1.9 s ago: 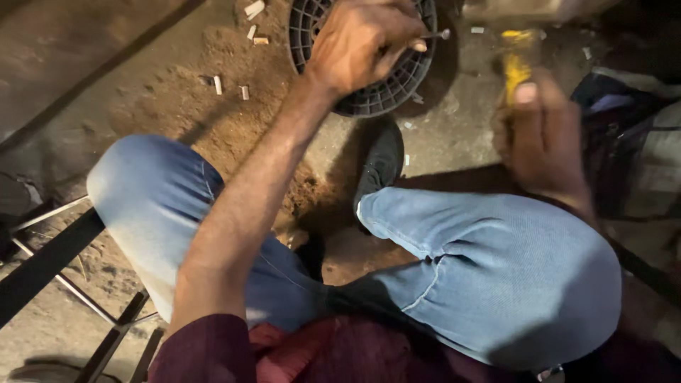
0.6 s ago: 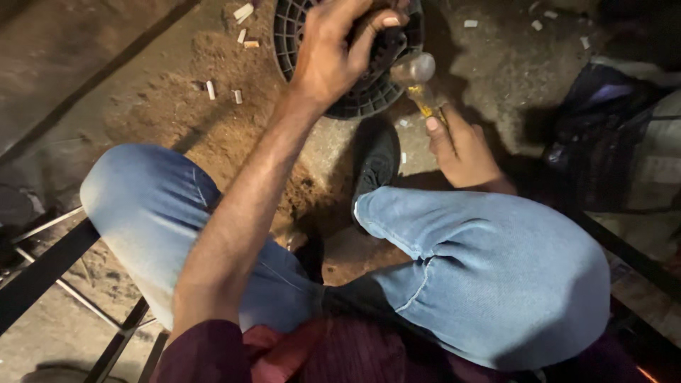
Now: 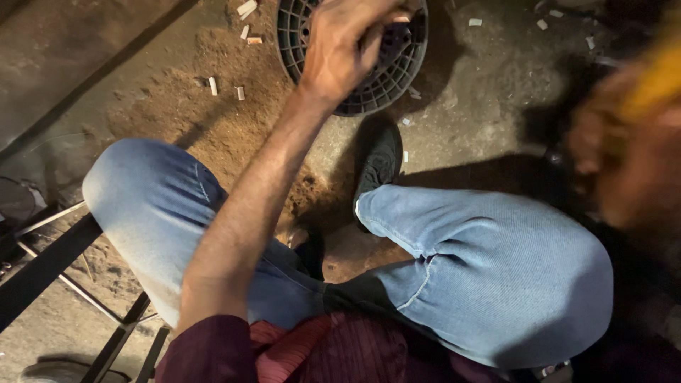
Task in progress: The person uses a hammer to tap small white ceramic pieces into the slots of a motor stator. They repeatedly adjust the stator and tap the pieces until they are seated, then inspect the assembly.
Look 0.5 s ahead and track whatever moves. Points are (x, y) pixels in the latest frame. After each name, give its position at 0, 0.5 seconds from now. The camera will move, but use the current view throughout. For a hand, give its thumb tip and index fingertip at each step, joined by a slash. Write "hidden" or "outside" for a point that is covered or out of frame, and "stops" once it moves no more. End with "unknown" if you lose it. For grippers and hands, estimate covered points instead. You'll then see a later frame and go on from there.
yellow-handled hammer: (658, 77) (667, 64)
right hand: (635, 126)/(571, 121) (646, 70)/(595, 64)

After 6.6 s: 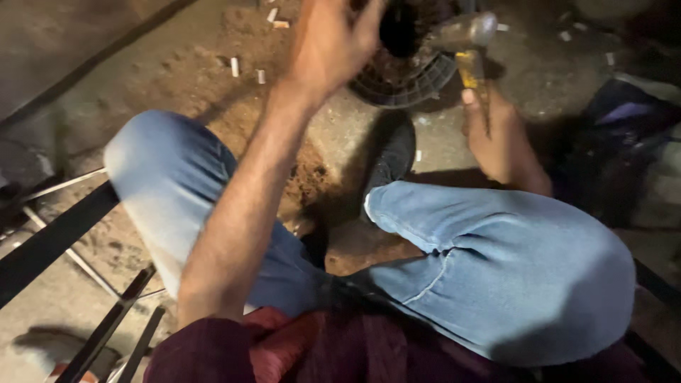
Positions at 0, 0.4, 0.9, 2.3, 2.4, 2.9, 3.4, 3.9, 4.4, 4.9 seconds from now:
yellow-handled hammer: (469, 68) (472, 62) (476, 50) (575, 96) (508, 91) (517, 76) (463, 79) (650, 85) (671, 145) (523, 74)
thin metal punch: hidden (414, 34) (419, 52) (408, 46) (401, 42) (402, 37) (414, 12) (458, 47) (459, 41) (451, 42)
left hand: outside (385, 42)/(411, 25) (375, 74)/(402, 53) (365, 72)/(398, 39) (364, 78)/(396, 42) (356, 64)/(385, 34) (402, 37)/(413, 5) (394, 52)/(445, 34) (393, 47)/(445, 28) (416, 48)/(446, 24)
right hand: (468, 98)/(468, 107) (483, 94)/(477, 107) (502, 92)/(518, 68) (509, 120)/(521, 88) (505, 112)/(520, 80) (516, 106)/(515, 103) (466, 106)/(462, 108) (635, 126)/(571, 124) (604, 162)/(598, 156) (528, 111)/(525, 116)

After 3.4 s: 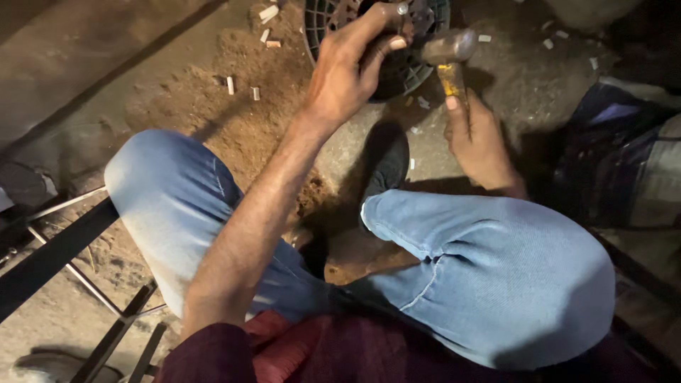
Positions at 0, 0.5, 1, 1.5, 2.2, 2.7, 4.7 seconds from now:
yellow-handled hammer: (451, 81) (618, 73) (643, 131) (506, 74) (539, 94) (629, 97) (467, 76)
thin metal punch: (401, 15) (444, 48) (444, 42) (438, 46) (424, 12) (440, 17) hidden
left hand: (392, 39)/(400, 8) (385, 55)/(431, 36) (383, 50)/(431, 30) (405, 51)/(433, 29) (416, 31)/(430, 1) (417, 34)/(439, 8) (410, 20)/(420, 12)
right hand: (454, 105)/(451, 108) (607, 110)/(550, 114) (583, 150)/(578, 145) (512, 107)/(511, 113) (549, 103)/(524, 122) (639, 108)/(559, 120) (465, 98)/(463, 114)

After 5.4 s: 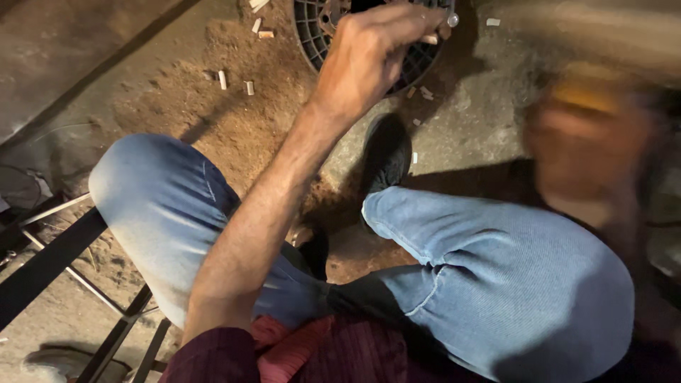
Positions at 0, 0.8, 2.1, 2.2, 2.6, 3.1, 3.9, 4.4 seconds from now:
yellow-handled hammer: (585, 90) (461, 63) (467, 65) (468, 63) (469, 60) (466, 61) (593, 112) (557, 98)
thin metal punch: (448, 21) (445, 34) hidden hidden hidden (407, 34) (414, 39) (416, 36)
right hand: (535, 119)/(535, 117) (453, 87)/(455, 91) (459, 90)/(455, 100) (460, 89)/(454, 98) (457, 86)/(452, 92) (459, 86)/(457, 97) (592, 120)/(551, 118) (517, 132)/(532, 96)

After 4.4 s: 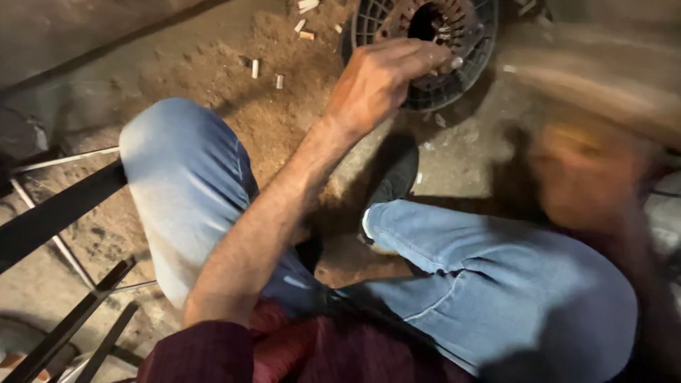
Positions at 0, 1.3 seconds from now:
yellow-handled hammer: (580, 136) (628, 138)
right hand: (539, 161)/(556, 131) (554, 138)/(532, 141)

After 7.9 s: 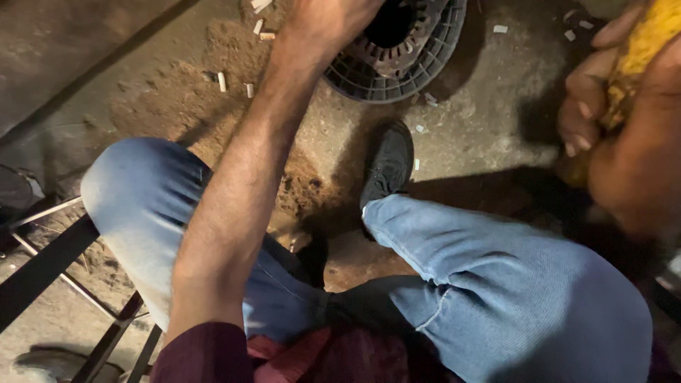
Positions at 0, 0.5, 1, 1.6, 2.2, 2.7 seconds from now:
yellow-handled hammer: (649, 43) (565, 27) (505, 79) (426, 129) (528, 47) outside
thin metal punch: hidden hidden hidden (337, 152) outside outside
right hand: (672, 48)/(577, 68) (573, 63)/(539, 78) (501, 102)/(494, 113) (414, 129)/(435, 129) (516, 66)/(504, 80) (645, 41)/outside

